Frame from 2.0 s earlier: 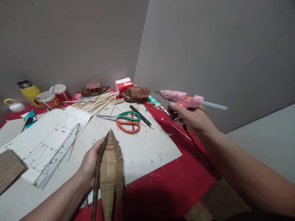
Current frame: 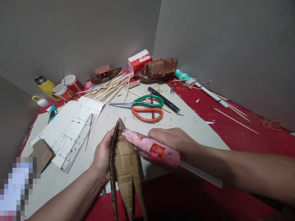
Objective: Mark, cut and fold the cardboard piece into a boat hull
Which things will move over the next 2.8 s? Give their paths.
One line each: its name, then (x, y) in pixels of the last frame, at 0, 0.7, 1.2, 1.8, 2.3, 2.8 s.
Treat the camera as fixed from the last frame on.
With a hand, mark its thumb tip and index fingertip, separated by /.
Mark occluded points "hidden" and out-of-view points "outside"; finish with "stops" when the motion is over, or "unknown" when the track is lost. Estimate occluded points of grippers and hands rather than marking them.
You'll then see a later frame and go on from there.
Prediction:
pink hot glue gun: (151, 148) (151, 149) (149, 153) (149, 161) (149, 162) (175, 134)
left hand: (118, 131)/(125, 130) (119, 131)/(124, 131) (118, 130)/(124, 133) (116, 129)/(124, 131) (116, 129)/(125, 131) (115, 127)/(131, 132)
right hand: (147, 151)/(151, 150) (150, 154)/(153, 153) (153, 157)/(154, 160) (158, 162)/(158, 171) (156, 164)/(158, 172) (149, 145)/(142, 135)

